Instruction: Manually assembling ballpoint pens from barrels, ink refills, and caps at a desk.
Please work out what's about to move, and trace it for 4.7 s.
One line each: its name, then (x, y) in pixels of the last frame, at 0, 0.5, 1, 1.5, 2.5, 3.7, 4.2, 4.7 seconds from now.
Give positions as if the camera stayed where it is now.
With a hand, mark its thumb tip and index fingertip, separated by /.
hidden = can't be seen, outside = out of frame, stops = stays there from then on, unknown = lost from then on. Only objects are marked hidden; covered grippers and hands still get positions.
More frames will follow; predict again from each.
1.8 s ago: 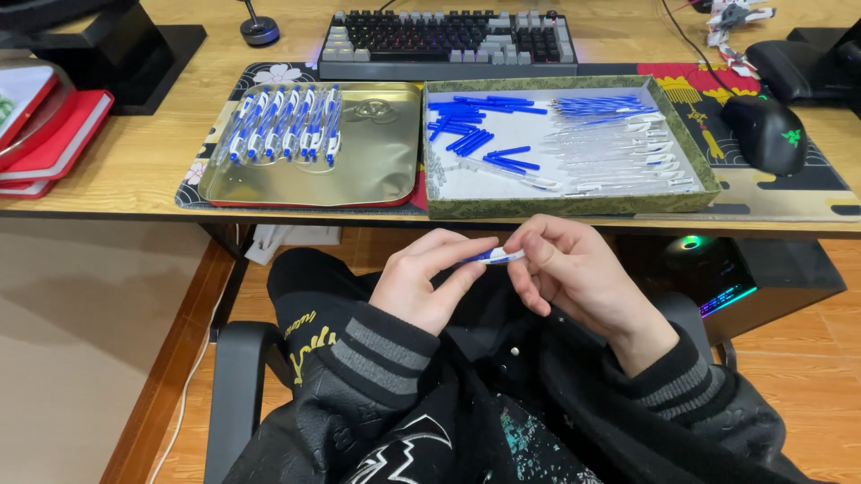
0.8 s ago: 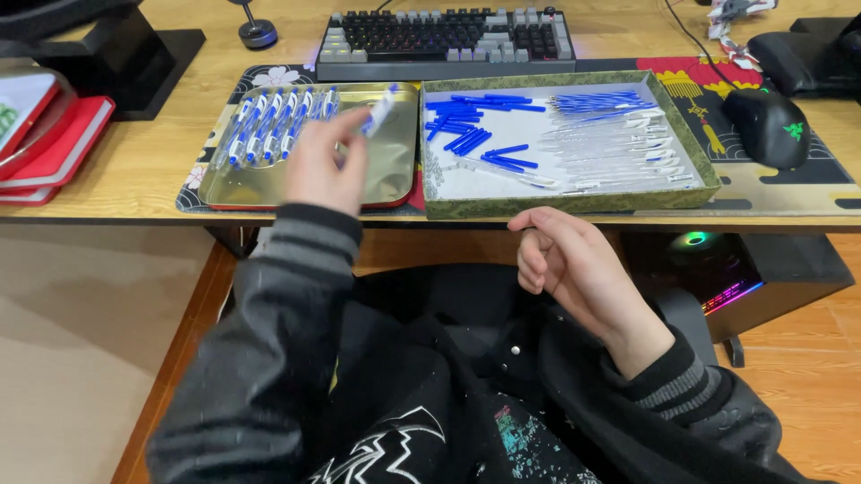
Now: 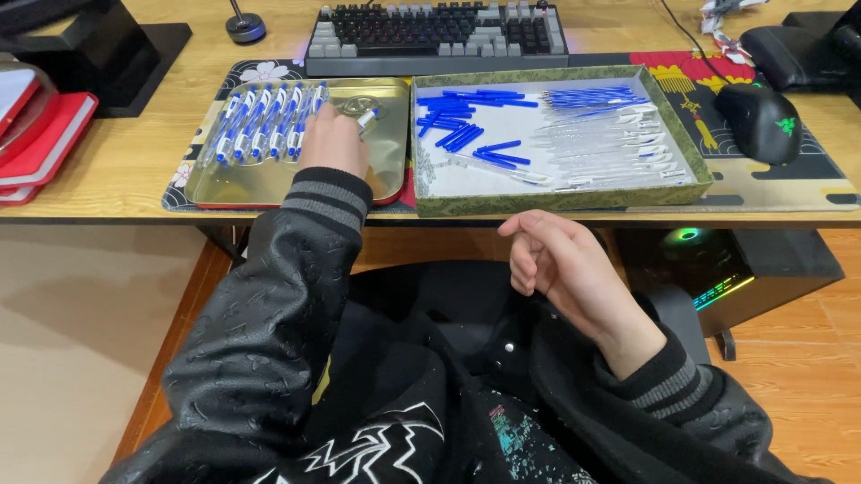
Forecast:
assembled blue and white pen: (352, 130) (336, 118) (336, 117) (335, 110) (316, 124) stops
assembled blue and white pen: (318, 102) (323, 110) (323, 111) (319, 109) (299, 123) stops
clear pen barrel with white clip: hidden hidden hidden hidden hidden (607, 180) (530, 153) (418, 173)
left hand: (349, 145)/(351, 139) (366, 135)/(345, 128) (368, 134)/(344, 131) (374, 133)/(341, 127) (423, 171)/(425, 149) (459, 250)/(476, 238) (472, 251)/(473, 217) (369, 215)/(372, 193)
right hand: (526, 219)/(502, 229) (519, 227)/(494, 238) (526, 223)/(501, 235) (656, 108)/(624, 116) (594, 180)/(595, 177) (602, 186)/(598, 190) (533, 177)/(533, 169) (476, 154)/(470, 156)

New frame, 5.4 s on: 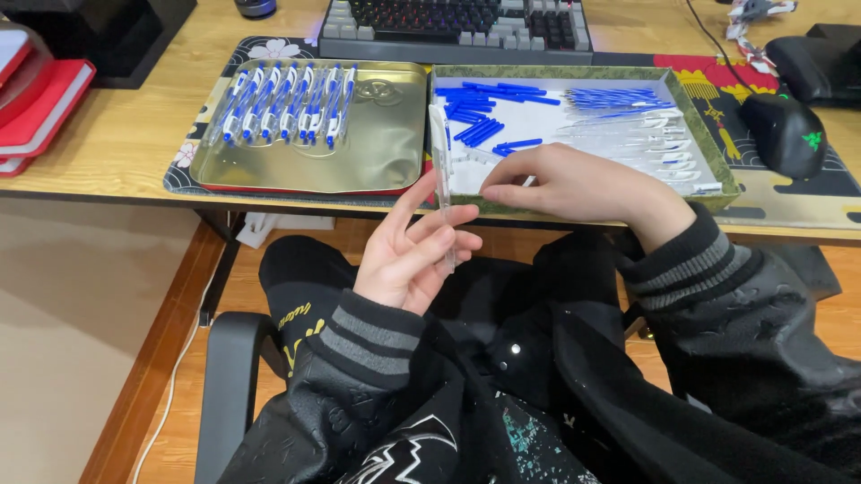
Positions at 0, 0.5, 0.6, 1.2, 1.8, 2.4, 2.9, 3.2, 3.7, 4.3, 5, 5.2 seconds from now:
clear pen barrel with white clip: (443, 186) (437, 187) (437, 187) (403, 205) (414, 211) (413, 211) (423, 216) (413, 215) stops
left hand: (449, 234)/(436, 176) (442, 230)/(441, 187) (442, 230)/(443, 187) (432, 220)/(437, 207) (445, 229)/(454, 220) (445, 229)/(455, 218) (457, 223)/(465, 220) (452, 223)/(458, 225) (445, 217)/(461, 234) (436, 211)/(460, 235) (441, 216)/(454, 222) (444, 217)/(456, 220)
right hand: (489, 196)/(480, 195) (499, 202)/(487, 190) (501, 200)/(488, 189) (508, 190)/(488, 169) (503, 184)/(486, 171) (499, 181)/(485, 157) (463, 214)/(440, 193) (460, 215)/(436, 191) (460, 223)/(432, 180) (464, 199)/(444, 169) (468, 180)/(454, 175) (468, 179)/(456, 176)

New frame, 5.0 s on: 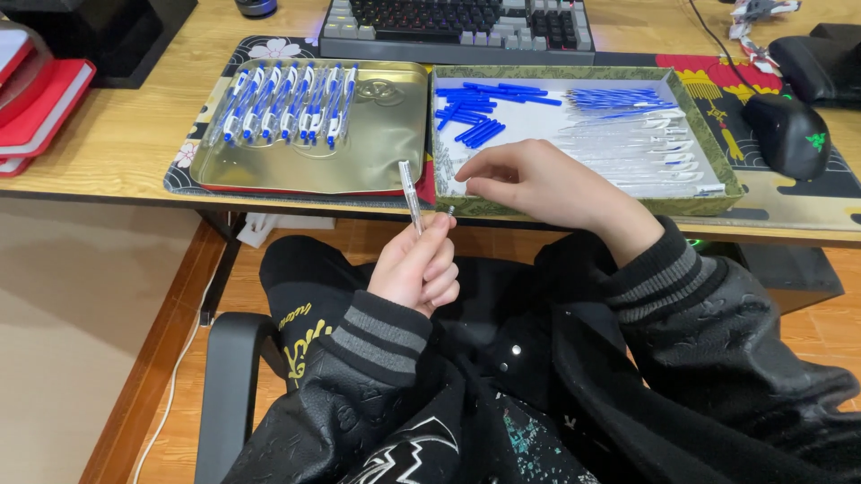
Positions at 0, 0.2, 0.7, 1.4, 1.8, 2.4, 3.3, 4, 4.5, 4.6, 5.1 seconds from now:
clear pen barrel with white clip: (416, 219) (415, 218) (412, 217) (454, 223) (475, 238) (469, 234) (462, 230) (457, 230) (468, 251) (467, 249) (417, 239)
left hand: (442, 217)/(455, 223) (444, 218)/(457, 221) (436, 211)/(455, 222) (454, 221)/(487, 234) (483, 240)/(495, 232) (480, 239)/(492, 227) (472, 233)/(492, 227) (466, 233)/(486, 219) (483, 253)/(494, 233) (483, 245)/(493, 238) (446, 222)/(457, 215)
right hand: (469, 181)/(455, 176) (469, 180)/(457, 176) (474, 167)/(461, 168) (481, 174)/(469, 165) (487, 182)/(473, 174) (487, 182)/(481, 172) (598, 93)/(605, 92) (619, 91)/(617, 96) (617, 98)/(613, 102) (619, 97)/(614, 102) (538, 153)/(529, 159)

